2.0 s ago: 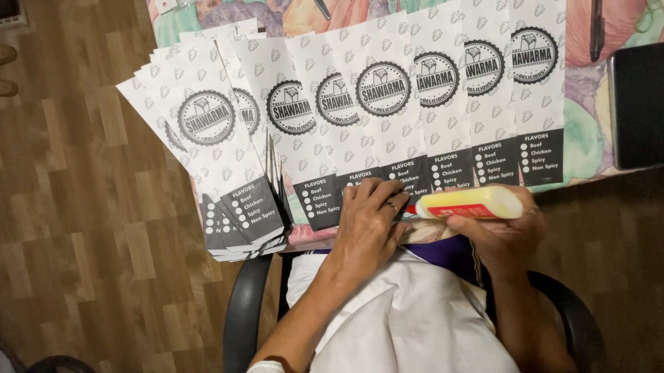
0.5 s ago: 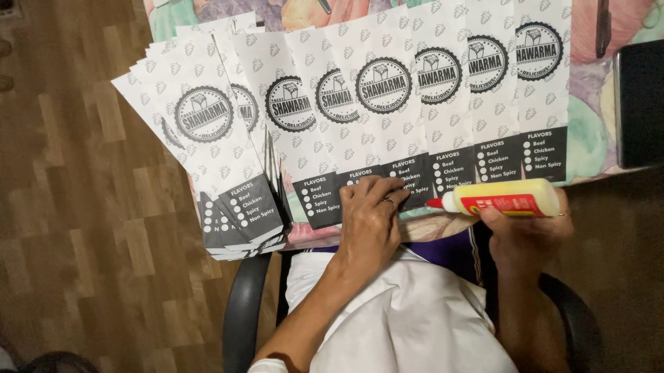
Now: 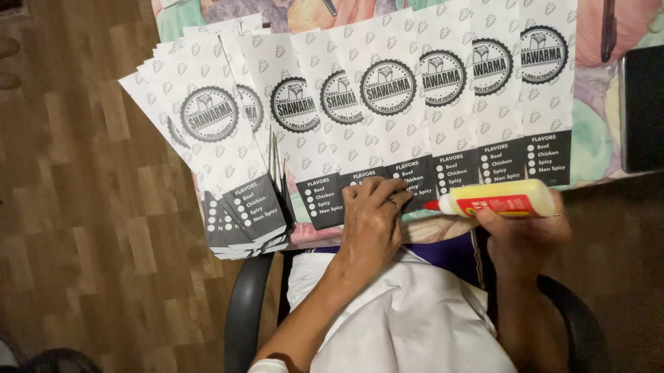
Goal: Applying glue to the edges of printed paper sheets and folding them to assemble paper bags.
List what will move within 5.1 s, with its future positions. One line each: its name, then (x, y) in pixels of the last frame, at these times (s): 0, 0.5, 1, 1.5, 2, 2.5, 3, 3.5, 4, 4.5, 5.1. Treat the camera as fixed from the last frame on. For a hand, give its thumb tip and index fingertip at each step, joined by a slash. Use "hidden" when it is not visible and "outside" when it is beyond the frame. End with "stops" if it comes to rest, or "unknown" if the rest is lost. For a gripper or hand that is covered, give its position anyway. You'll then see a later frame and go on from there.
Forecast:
glue bottle with red cap: (494, 201) (479, 205) (412, 213) (446, 213) (432, 211) (419, 207) (462, 199) (384, 207) (379, 211) (364, 216) (382, 209)
left hand: (390, 210)/(410, 191) (368, 212)/(372, 200) (370, 232)/(369, 210) (370, 210)/(370, 199) (352, 220)/(369, 201) (349, 212)/(371, 208) (326, 214)/(323, 192) (321, 223)/(313, 211) (327, 224)/(317, 207) (312, 215)/(317, 205) (309, 221)/(315, 202)
right hand: (482, 206)/(517, 195) (472, 211)/(507, 202) (413, 229)/(442, 203) (443, 220)/(476, 203) (424, 221)/(462, 203) (410, 219)/(452, 199) (472, 213)/(504, 205) (382, 216)/(407, 195) (383, 224)/(409, 198) (364, 224)/(392, 198) (386, 219)/(412, 196)

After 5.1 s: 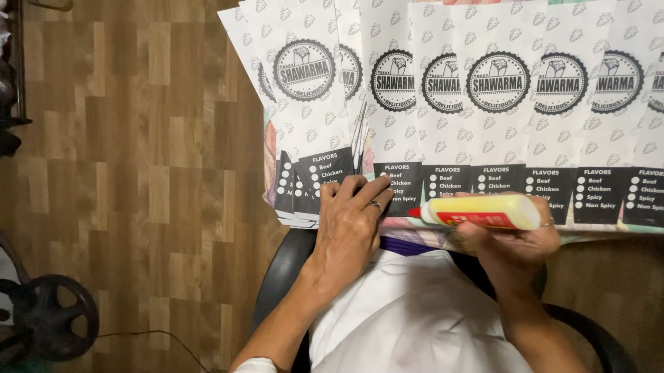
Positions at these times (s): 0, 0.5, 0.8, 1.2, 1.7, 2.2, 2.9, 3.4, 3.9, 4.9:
glue bottle with red cap: (478, 211) (495, 208) (619, 233) outside outside outside outside outside outside outside
left hand: (375, 207)/(389, 189) (371, 205)/(391, 188) (397, 232)/(420, 196) (514, 217)/(507, 213) (585, 231)/(554, 247) (605, 241)/(567, 254) (560, 226)/(512, 242) (516, 217)/(469, 242) (594, 224)/(565, 234) outside
right hand: (461, 222)/(492, 204) (487, 213)/(512, 206) (633, 239)/(621, 228) outside outside outside outside outside outside outside

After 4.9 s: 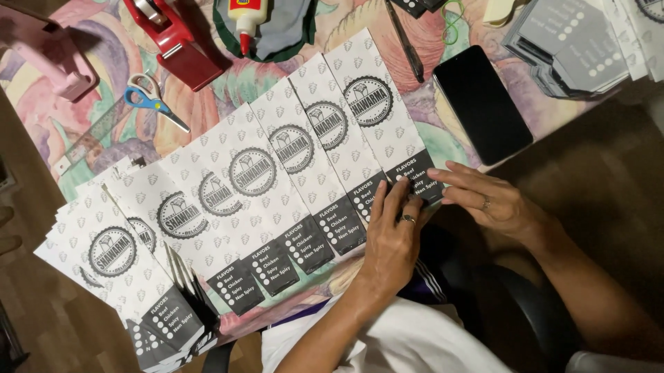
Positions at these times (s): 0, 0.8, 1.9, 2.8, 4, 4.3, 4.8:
printed shawarma paper bag: (380, 122) (380, 122) (381, 120) (383, 119) (378, 124) (362, 132) (367, 126)
left hand: (429, 208)/(417, 199) (423, 201)/(416, 205) (435, 196)/(414, 189) (431, 197)/(414, 184) (416, 200)/(416, 186) (412, 216)/(411, 206) (385, 233)/(378, 227)
right hand: (442, 196)/(439, 192) (441, 192)/(439, 191) (437, 175)/(439, 171) (442, 172)/(440, 168) (424, 187)/(439, 170) (427, 196)/(415, 181) (394, 226)/(386, 212)

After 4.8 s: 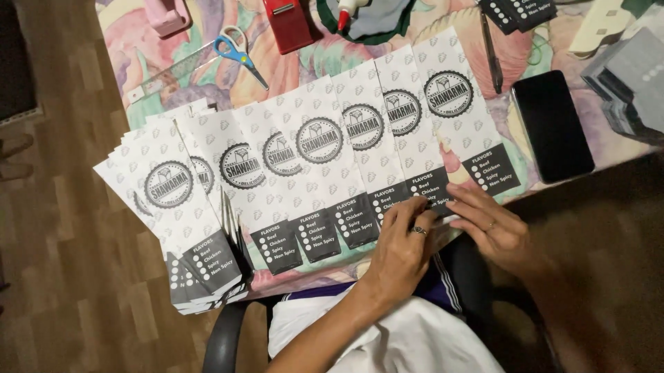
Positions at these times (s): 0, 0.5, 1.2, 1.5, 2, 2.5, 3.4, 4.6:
printed shawarma paper bag: (410, 134) (413, 135) (415, 135) (415, 134) (415, 135) (415, 133) (421, 123) (417, 122)
left hand: (438, 223)/(433, 215) (439, 228)/(430, 223) (432, 214)/(427, 220) (426, 218)/(425, 223) (443, 229)/(428, 212) (446, 217)/(429, 207) (393, 238)/(386, 222) (394, 229)/(389, 237)
right hand: (444, 220)/(441, 205) (453, 217)/(449, 217) (445, 206)/(460, 206) (450, 194)/(457, 192) (454, 193)/(457, 192) (450, 195)/(457, 192) (444, 207)/(443, 184) (408, 221)/(412, 224)

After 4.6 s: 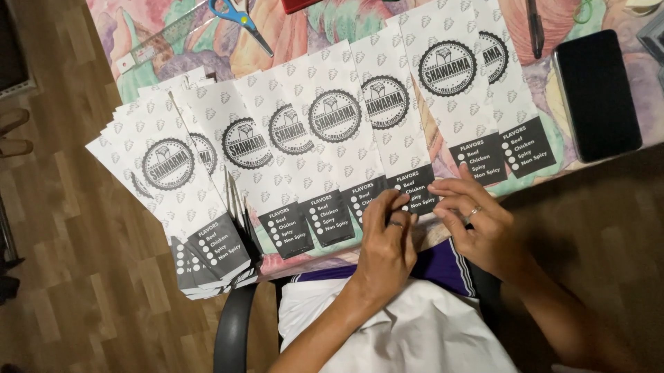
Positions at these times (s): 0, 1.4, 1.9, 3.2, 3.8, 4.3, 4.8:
printed shawarma paper bag: (394, 124) (397, 124) (393, 124) (451, 91) stops
left hand: (412, 214)/(406, 222) (417, 226)/(414, 200) (400, 239)/(416, 210) (367, 239)/(367, 231) (363, 229)/(363, 234) (393, 221)/(369, 217) (355, 228)/(359, 218)
right hand: (429, 206)/(434, 209) (430, 195)/(438, 187) (446, 193)/(442, 185) (407, 225)/(401, 224) (378, 226)/(392, 204) (398, 209)/(402, 211) (412, 206)/(403, 208)

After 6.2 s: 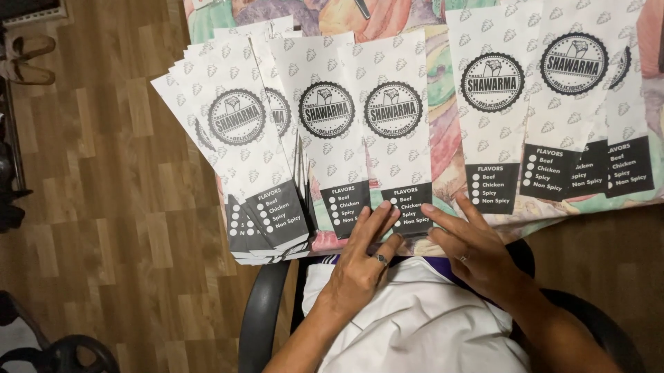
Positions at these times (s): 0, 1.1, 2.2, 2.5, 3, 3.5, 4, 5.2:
printed shawarma paper bag: (396, 134) (395, 133) (439, 124) (464, 113) stops
printed shawarma paper bag: (331, 134) (331, 134) (331, 134) (331, 134) (353, 138) (374, 137) (374, 137) (371, 144)
left hand: (397, 246)/(398, 236) (417, 229)/(398, 213) (419, 239)/(386, 206) (410, 250)/(385, 220) (361, 250)/(351, 222) (368, 251)/(373, 240) (372, 240)/(365, 252) (356, 239)/(365, 221)
right hand: (445, 243)/(434, 237) (434, 224)/(431, 217) (444, 229)/(453, 191) (425, 234)/(428, 207) (379, 249)/(377, 218) (411, 245)/(406, 238) (407, 232)/(404, 232) (406, 229)/(403, 227)

